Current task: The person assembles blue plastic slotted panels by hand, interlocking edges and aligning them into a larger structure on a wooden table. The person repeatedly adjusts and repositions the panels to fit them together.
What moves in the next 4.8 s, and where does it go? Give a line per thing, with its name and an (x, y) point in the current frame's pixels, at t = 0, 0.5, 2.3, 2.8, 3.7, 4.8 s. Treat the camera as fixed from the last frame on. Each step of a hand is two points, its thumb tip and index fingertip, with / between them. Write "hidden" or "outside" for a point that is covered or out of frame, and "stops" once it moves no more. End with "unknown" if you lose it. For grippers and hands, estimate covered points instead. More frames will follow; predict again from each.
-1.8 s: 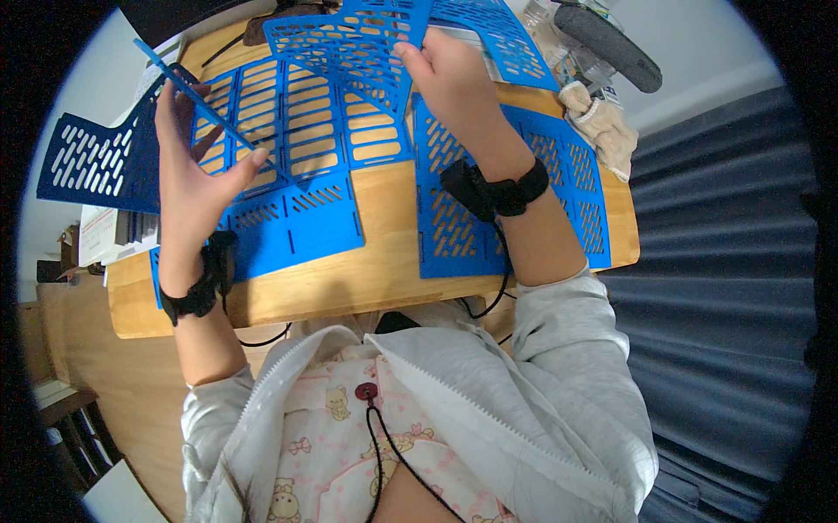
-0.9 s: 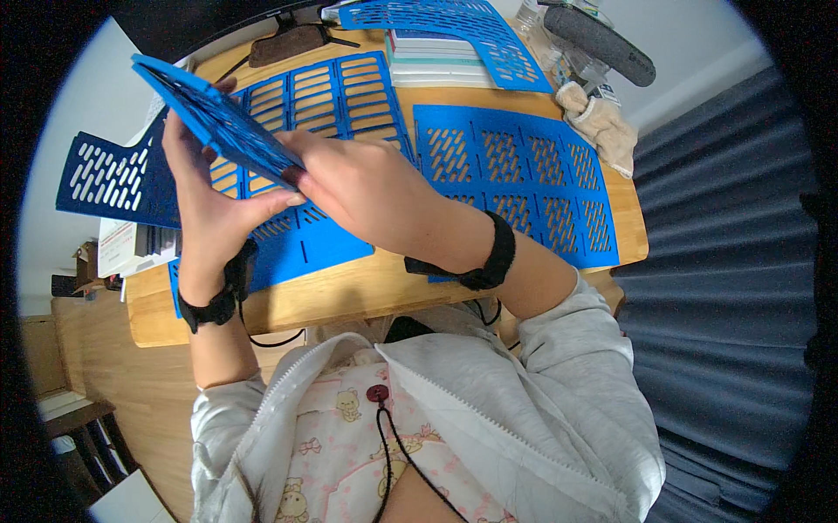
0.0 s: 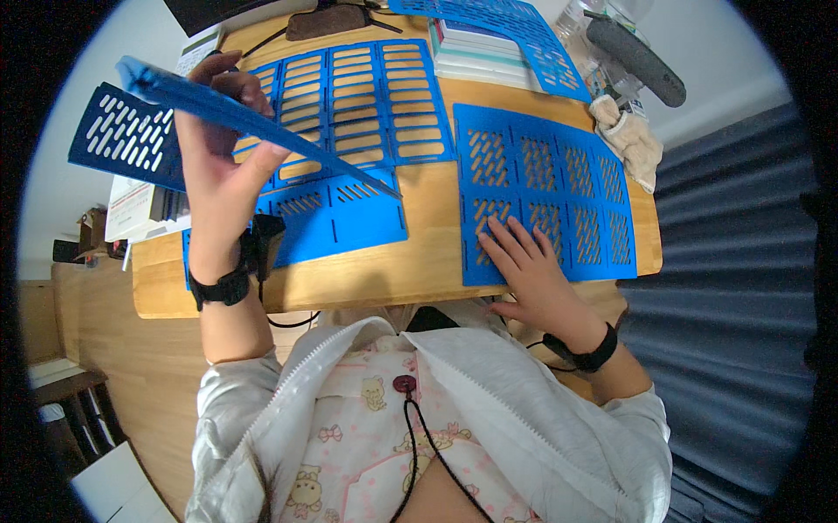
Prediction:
blue L-shaped slotted divider panel: (249, 127) (246, 123) (198, 137) (232, 142) (249, 123) (269, 108)
blue L-shaped slotted divider panel: (251, 120) (249, 116) (200, 130) (235, 136) (251, 117) (272, 104)
blue rectangular panel with eight grilles: (553, 196) (568, 212) (504, 202) (505, 204) (502, 209) (563, 213)
left hand: (293, 140)/(231, 57) (288, 137)/(226, 57) (214, 138)/(148, 85) (232, 129)/(173, 70) (263, 121)/(198, 57) (292, 122)/(231, 47)
right hand: (492, 306)/(483, 239) (537, 283)/(530, 260) (407, 133)/(407, 118) (555, 143)/(540, 124) (593, 195)/(601, 195) (628, 202)/(634, 195)

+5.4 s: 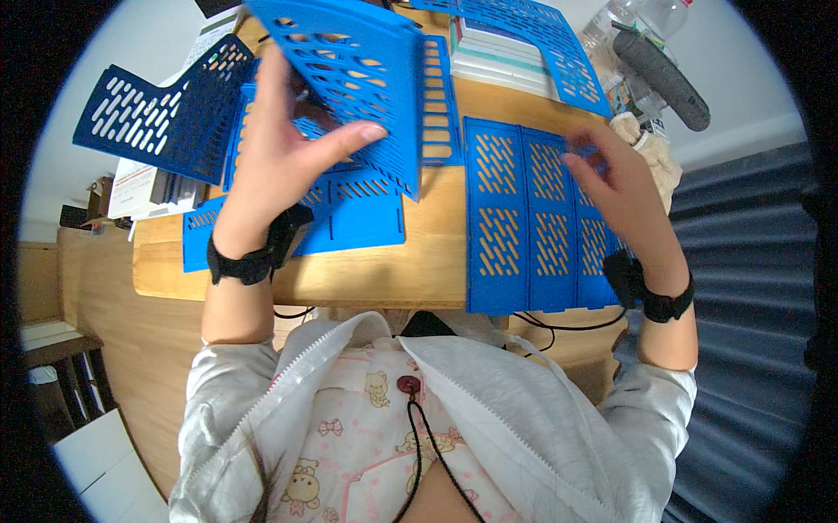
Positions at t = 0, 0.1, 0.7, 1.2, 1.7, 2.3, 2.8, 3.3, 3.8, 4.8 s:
blue L-shaped slotted divider panel: (354, 92) (369, 94) (371, 111) (380, 90) (375, 105) (355, 88) (311, 88) (316, 89) (320, 101) (316, 122)
blue L-shaped slotted divider panel: (364, 86) (383, 88) (403, 100) (423, 74) (516, 62) (604, 169) (598, 190) (600, 218) (595, 214) (579, 205)
left hand: (372, 130)/(325, 36) (382, 132)/(341, 39) (374, 94)/(355, 39) (370, 95)/(355, 39) (369, 99)/(359, 52) (321, 87)/(324, 59) (275, 82)/(285, 53) (268, 84)/(283, 48) (275, 86)/(286, 48) (299, 64)/(323, 35)
right hand: (569, 165)/(571, 142) (520, 165)/(511, 123) (449, 151)/(437, 130) (431, 136)/(428, 127) (501, 124)/(488, 105) (649, 196)/(642, 177) (649, 213)/(650, 193) (647, 246)/(650, 226) (638, 244)/(640, 223) (600, 234)/(603, 189)

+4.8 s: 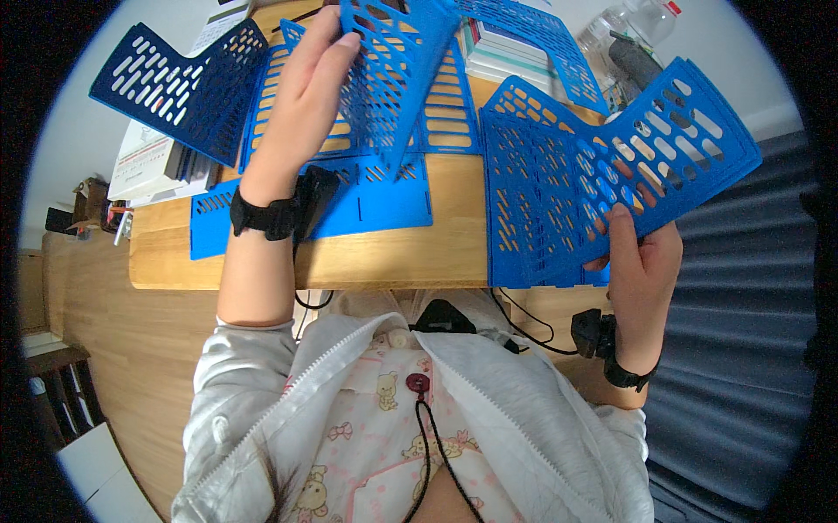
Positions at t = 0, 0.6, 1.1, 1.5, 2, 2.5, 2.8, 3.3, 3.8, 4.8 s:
blue L-shaped slotted divider panel: (386, 85) (391, 121) (368, 147) (368, 163) (382, 163) stops
blue L-shaped slotted divider panel: (596, 183) (594, 198) (598, 196) (600, 173) (610, 161) (590, 211) (574, 226) (575, 227) (575, 230) (575, 238)
left hand: (351, 41)/(371, 20) (448, 66)/(445, 56) (418, 122)/(414, 109) (423, 131)/(430, 112) (506, 94)/(517, 86) (510, 97)/(517, 94) (508, 95)/(518, 90) (506, 95)/(510, 92) (505, 88)/(506, 87) (501, 105)/(508, 96)
right hand: (617, 206)/(614, 170) (590, 230)/(589, 198) (601, 221)/(600, 191) (624, 192)/(617, 160) (629, 176)/(619, 160) (528, 255)/(558, 209) (509, 263)/(531, 234) (512, 266)/(525, 246) (510, 265)/(513, 262) (503, 286)/(512, 273)

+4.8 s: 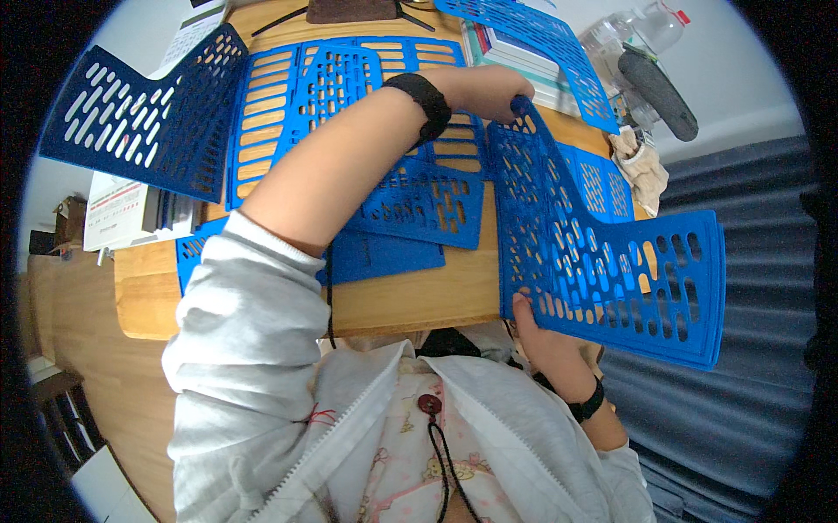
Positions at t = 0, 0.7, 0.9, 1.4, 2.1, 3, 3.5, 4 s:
blue L-shaped slotted divider panel: (583, 261) (583, 264) (586, 266) (586, 263) (605, 250) (606, 248) (600, 252) (607, 244)
left hand: (508, 119)/(515, 110) (506, 120)/(514, 114) (503, 120)/(507, 117) (509, 121)/(510, 116) (509, 125)/(512, 119) (511, 125)/(513, 119) (509, 124)/(511, 118) (482, 109)/(488, 104)
right hand: (510, 308)/(518, 293) (514, 312)/(518, 298) (519, 306)/(527, 301) (518, 305)/(520, 303) (545, 307)/(545, 304) (549, 304)/(547, 304) (539, 309)/(539, 308) (566, 283)/(572, 257)

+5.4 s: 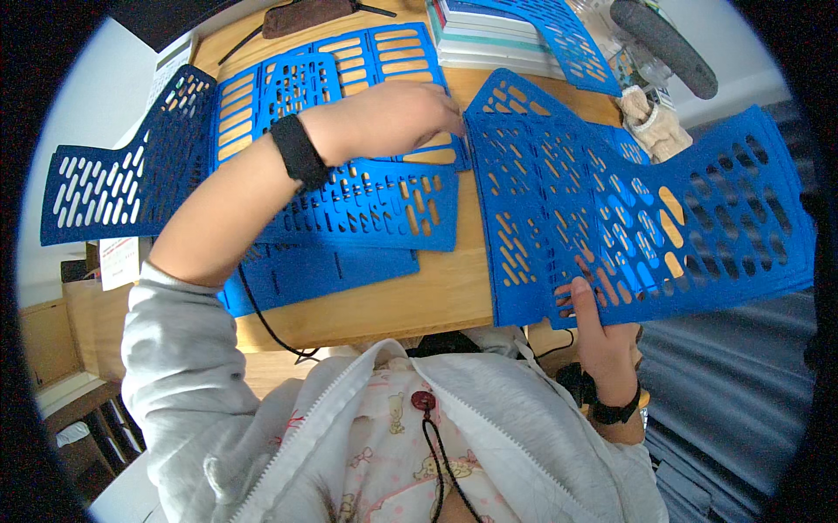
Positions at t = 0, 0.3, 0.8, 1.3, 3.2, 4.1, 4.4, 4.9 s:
blue L-shaped slotted divider panel: (615, 229) (616, 235) (592, 257) (600, 258) (592, 263) (595, 263) (591, 273) (594, 266)
left hand: (431, 125)/(462, 120) (478, 96)/(498, 76) (496, 106)/(504, 99) (489, 99)/(499, 98) (494, 94)/(498, 93) (497, 94)/(501, 95) (490, 106)/(502, 101) (504, 101)/(505, 99)
right hand: (573, 283)/(571, 254) (558, 291)/(560, 266) (529, 302)/(534, 284) (528, 298)/(543, 287) (518, 304)/(533, 281) (524, 317)/(533, 297) (522, 319)/(529, 299) (525, 308)/(536, 298)

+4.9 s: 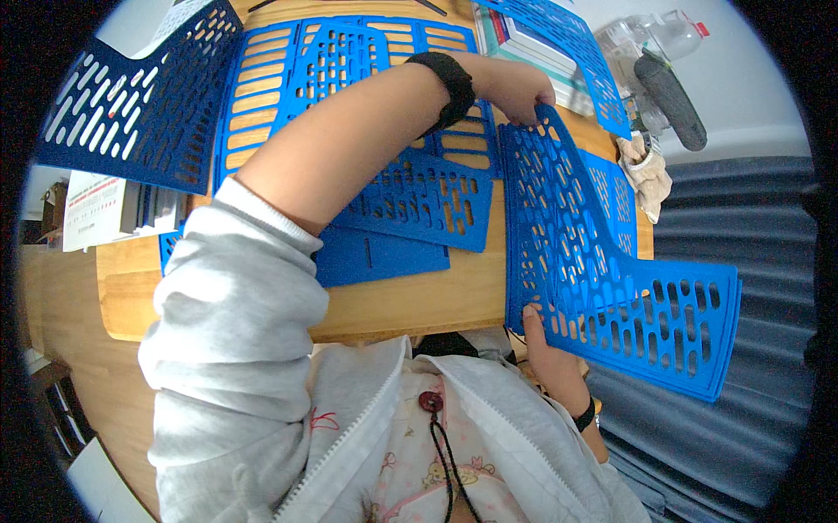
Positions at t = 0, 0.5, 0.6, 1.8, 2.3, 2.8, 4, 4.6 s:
left hand: (530, 123)/(529, 121) (533, 124)/(531, 120) (530, 123)/(530, 120) (522, 108)/(528, 107) (522, 105)/(524, 102) (523, 105)/(522, 104) (529, 110)/(532, 110) (529, 110)/(536, 109)
right hand: (522, 315)/(528, 306) (523, 312)/(530, 301) (524, 313)/(530, 304) (523, 315)/(522, 309) (523, 302)/(524, 296) (520, 304)/(524, 297) (547, 317)/(594, 276) (526, 301)/(539, 279)

